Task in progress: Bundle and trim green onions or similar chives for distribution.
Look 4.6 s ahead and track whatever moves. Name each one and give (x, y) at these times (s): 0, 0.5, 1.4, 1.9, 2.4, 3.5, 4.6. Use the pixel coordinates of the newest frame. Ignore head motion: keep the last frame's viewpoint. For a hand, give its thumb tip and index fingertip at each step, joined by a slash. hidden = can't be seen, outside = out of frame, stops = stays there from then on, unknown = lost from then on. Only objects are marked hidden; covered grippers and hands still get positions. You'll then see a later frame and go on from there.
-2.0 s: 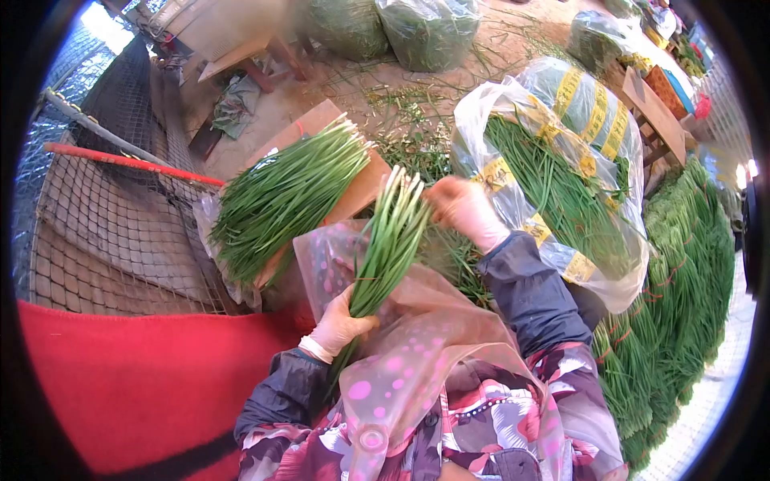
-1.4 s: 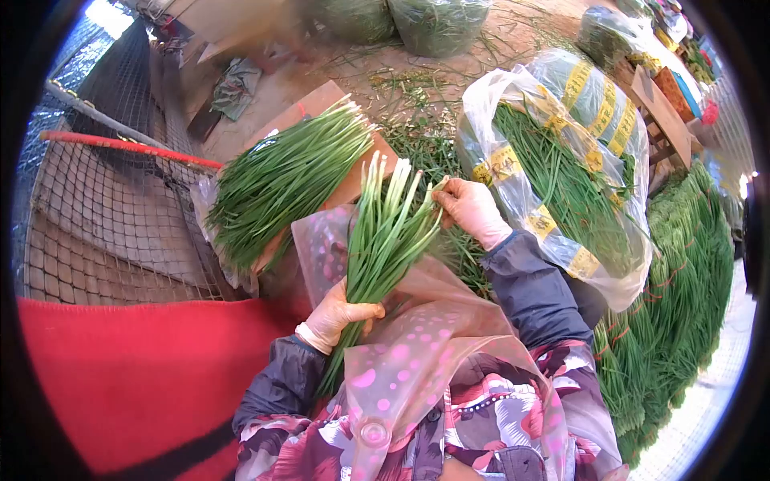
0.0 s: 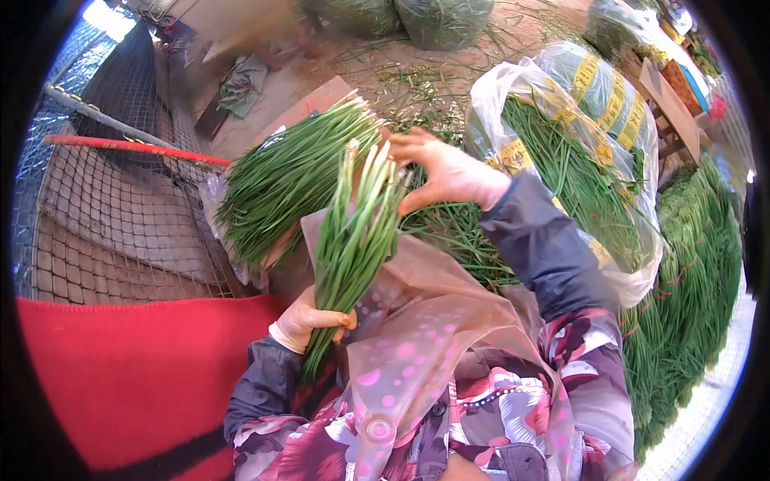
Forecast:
bunch of green chives: (349, 247) (354, 256) (382, 249) (396, 253) (329, 215) (397, 218) (319, 243)
left hand: (350, 318)/(357, 303) (352, 312)/(358, 297) (374, 318)/(381, 292) (387, 310)/(389, 269) (344, 275)/(339, 246) (389, 288)/(389, 265) (328, 309)/(335, 283)
right hand: (400, 209)/(381, 165) (519, 206)/(512, 193) (443, 166)/(443, 139) (492, 142)/(482, 148) (518, 209)/(517, 201) (452, 157)/(446, 161) (483, 186)/(474, 178)

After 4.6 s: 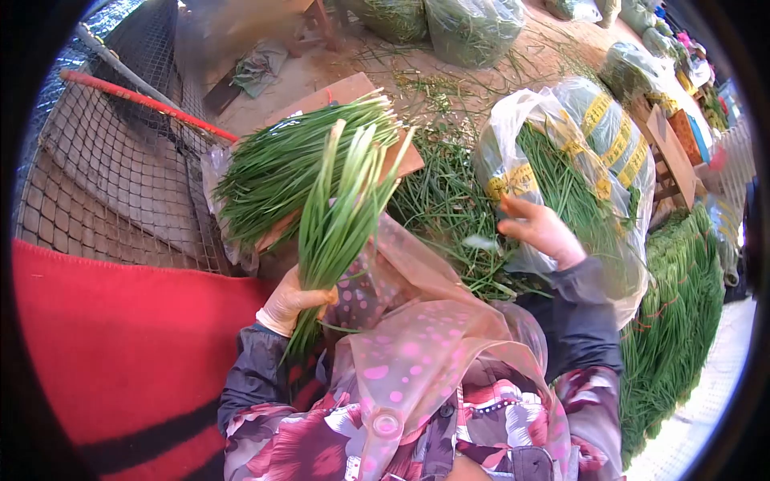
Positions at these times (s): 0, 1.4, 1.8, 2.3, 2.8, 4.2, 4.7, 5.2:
bunch of green chives: (334, 228) (459, 236) (490, 264) (445, 119) (286, 71) (341, 135) hidden hidden
left hand: (335, 296)/(343, 271) (456, 201)/(481, 171) (504, 213)/(510, 197) (489, 195)/(492, 171) (368, 213)/(366, 186) (356, 111)/(346, 105) (345, 113)/(344, 108) (548, 196)/(570, 177)
right hand: (501, 198)/(490, 191) (474, 244)/(435, 251) (460, 143)/(445, 130) (500, 225)/(409, 232) (358, 111)/(346, 90) (343, 152)/(342, 164) (405, 176)/(412, 176) (614, 286)/(625, 282)

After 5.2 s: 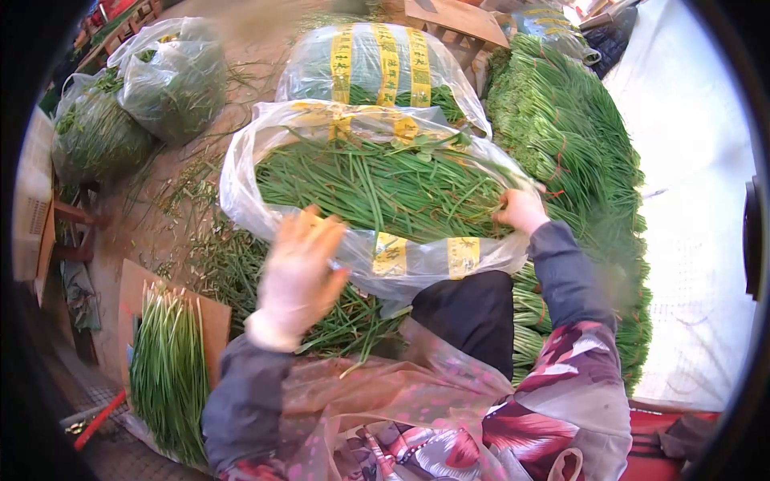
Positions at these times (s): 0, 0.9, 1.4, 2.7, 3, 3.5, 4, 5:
bunch of green chives: hidden hidden hidden (413, 186) (417, 163) (399, 216) (387, 212) (420, 168)
open plastic bag of chives with yellow tape: (379, 195) (384, 200) (396, 196) (380, 202) stops
left hand: (337, 270)/(339, 229) (421, 291)/(429, 277) (435, 271)/(443, 258) (449, 247)/(453, 233) (442, 228)/(445, 219) (414, 240)/(418, 231) (402, 250)/(407, 242) (433, 231)/(433, 227)
right hand: (497, 218)/(506, 200) (479, 226)/(480, 172) (469, 252)/(468, 200) (462, 211)/(452, 203) (468, 191)/(461, 168) (450, 219)/(467, 176) (415, 244)/(405, 228) (545, 157)/(527, 130)

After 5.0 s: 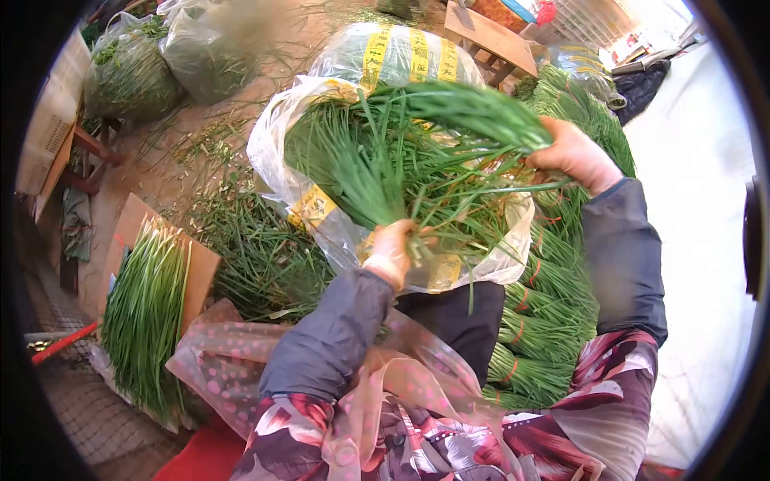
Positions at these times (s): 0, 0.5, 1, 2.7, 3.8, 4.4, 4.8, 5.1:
bunch of green chives: (421, 156) (442, 167) (221, 203) (314, 424) (245, 402) (231, 358) (226, 364) (235, 371)
left hand: (424, 220)/(425, 218) (422, 202)/(429, 194) (182, 232)/(238, 176) (234, 335)/(269, 311) (267, 458)/(257, 426) (242, 420)/(213, 389) (220, 421)/(198, 394) (224, 420)/(209, 389)
right hand: (534, 159)/(523, 137) (463, 251)/(461, 210) (450, 241)/(446, 216) (282, 408)/(237, 413) (316, 220)/(312, 222) (258, 345)/(245, 308) (309, 246)/(303, 247) (261, 335)/(268, 324)

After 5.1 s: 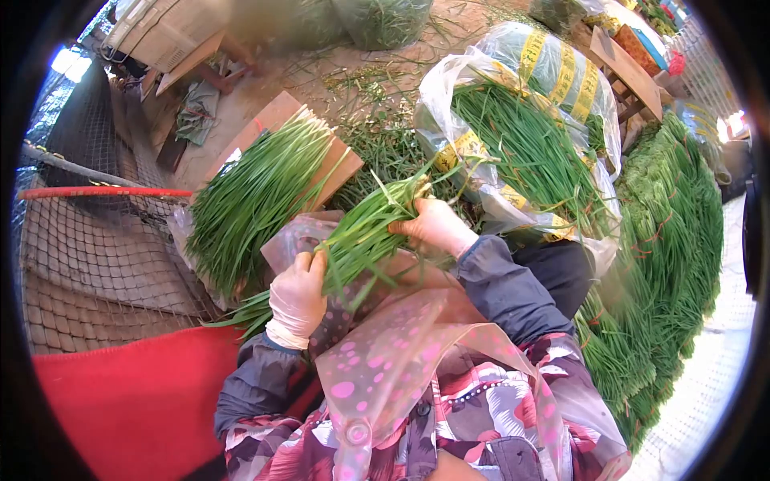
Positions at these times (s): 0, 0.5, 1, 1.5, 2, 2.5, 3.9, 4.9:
bunch of green chives: (355, 244) (339, 249) (343, 264) (346, 262) (291, 242) (338, 260) (331, 229) (345, 287)
left hand: (313, 287)/(323, 247) (293, 288)/(302, 256) (303, 296)/(317, 253) (300, 302)/(313, 255) (240, 302)/(248, 261) (288, 282)/(314, 257) (279, 285)/(288, 241) (319, 347)/(325, 309)
right hand: (396, 222)/(402, 219) (410, 209)/(422, 202) (378, 236)/(385, 212) (397, 203)/(395, 191) (458, 253)/(463, 243) (394, 182)/(387, 188) (391, 233)/(374, 214) (486, 186)/(483, 189)

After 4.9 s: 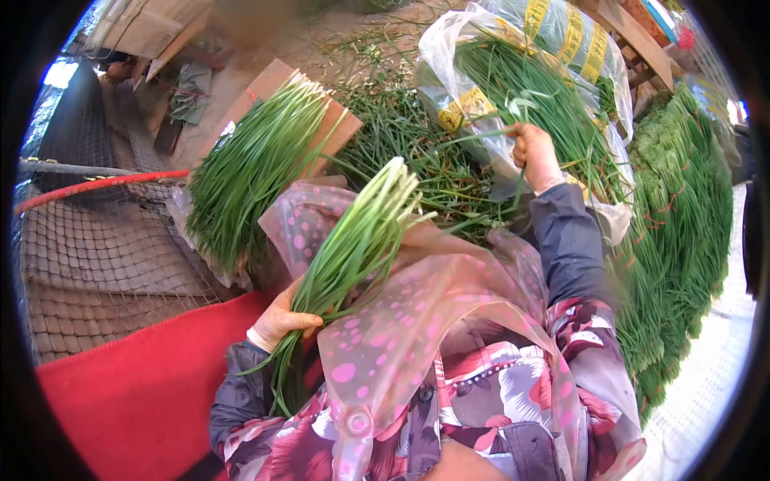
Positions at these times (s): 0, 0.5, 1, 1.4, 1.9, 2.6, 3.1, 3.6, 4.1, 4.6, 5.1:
bunch of green chives: (346, 255) (341, 233) (291, 221) (318, 210) (285, 229) (321, 217) (305, 210) (403, 184) (547, 14) (104, 95) (244, 138)
left hand: (321, 321)/(326, 279) (327, 305)/(328, 260) (288, 303)/(286, 261) (312, 302)/(301, 247) (278, 320)/(289, 306) (305, 314)/(315, 296) (297, 314)/(305, 279) (375, 268)/(399, 228) (326, 208)/(315, 169) unknown
right hand: (496, 145)/(492, 148) (386, 157)/(385, 148) (449, 157)/(448, 140) (355, 191)/(353, 190) (475, 126)/(476, 130) (406, 127)/(382, 84) (493, 107)/(457, 104) (496, 41)/(455, 16) unknown

